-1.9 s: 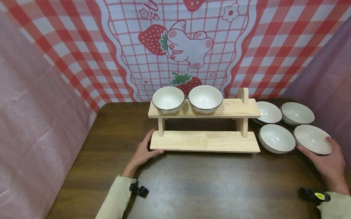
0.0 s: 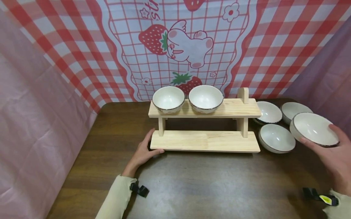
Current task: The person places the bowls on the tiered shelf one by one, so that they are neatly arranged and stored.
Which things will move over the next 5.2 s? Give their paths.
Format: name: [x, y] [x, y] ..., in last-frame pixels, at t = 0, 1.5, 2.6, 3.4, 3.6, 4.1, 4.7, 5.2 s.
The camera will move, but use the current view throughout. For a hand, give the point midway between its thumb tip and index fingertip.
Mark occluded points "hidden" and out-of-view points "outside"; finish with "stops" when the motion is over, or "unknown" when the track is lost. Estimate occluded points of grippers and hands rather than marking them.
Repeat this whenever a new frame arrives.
white ceramic bowl with dark rim: [314, 130] [282, 113] [257, 104] [250, 102] [249, 101] [247, 100] stops
right hand: [317, 131] [284, 114] [260, 104] [255, 101] [253, 101] [251, 99] stops

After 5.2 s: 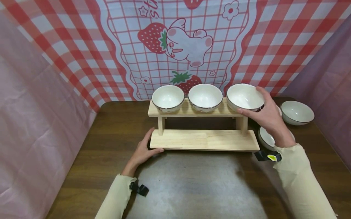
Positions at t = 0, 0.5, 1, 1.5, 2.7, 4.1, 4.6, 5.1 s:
right hand: [251, 97] [258, 98] [269, 103] [287, 115] [291, 137] [283, 137] stops

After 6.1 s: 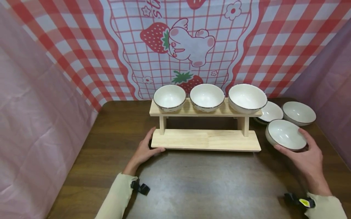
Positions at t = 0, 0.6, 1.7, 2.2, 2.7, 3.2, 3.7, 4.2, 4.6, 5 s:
pale green-white bowl with dark rim: [286, 136] [282, 139] [254, 139] [238, 137] [224, 135] [214, 134] [203, 134] [193, 134] [186, 134] [178, 134]
right hand: [290, 136] [287, 139] [258, 141] [242, 137] [227, 135] [218, 136] [209, 135] [198, 135] [191, 135] [183, 135]

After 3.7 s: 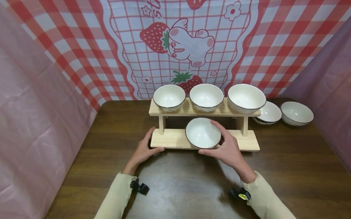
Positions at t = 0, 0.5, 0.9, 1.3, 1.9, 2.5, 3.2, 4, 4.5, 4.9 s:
pale green-white bowl with dark rim: [203, 134] [192, 134] [185, 133] [178, 134] [171, 134] [168, 134] stops
right hand: [208, 135] [198, 135] [191, 135] [183, 135] [177, 134] [174, 134] [173, 133] [184, 136] [200, 137] [214, 136]

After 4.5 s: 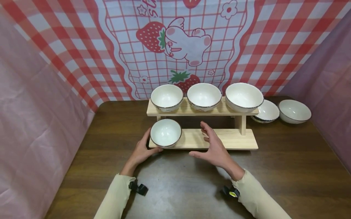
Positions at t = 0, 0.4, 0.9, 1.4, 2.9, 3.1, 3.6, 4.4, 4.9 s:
right hand: [198, 136] [212, 136] [230, 138] [249, 135] [296, 119] [298, 118] [302, 116] [301, 115] [298, 114]

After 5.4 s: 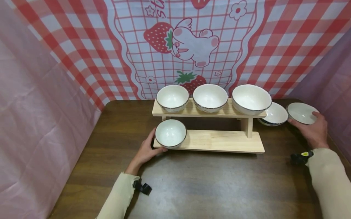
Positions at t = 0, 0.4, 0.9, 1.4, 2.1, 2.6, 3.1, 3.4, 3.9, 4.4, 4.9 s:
pale green-white bowl with dark rim: [303, 114] [303, 115] [304, 115] [308, 119] [314, 124] [314, 129] [312, 129] [309, 131] [297, 137] [282, 138] [270, 139]

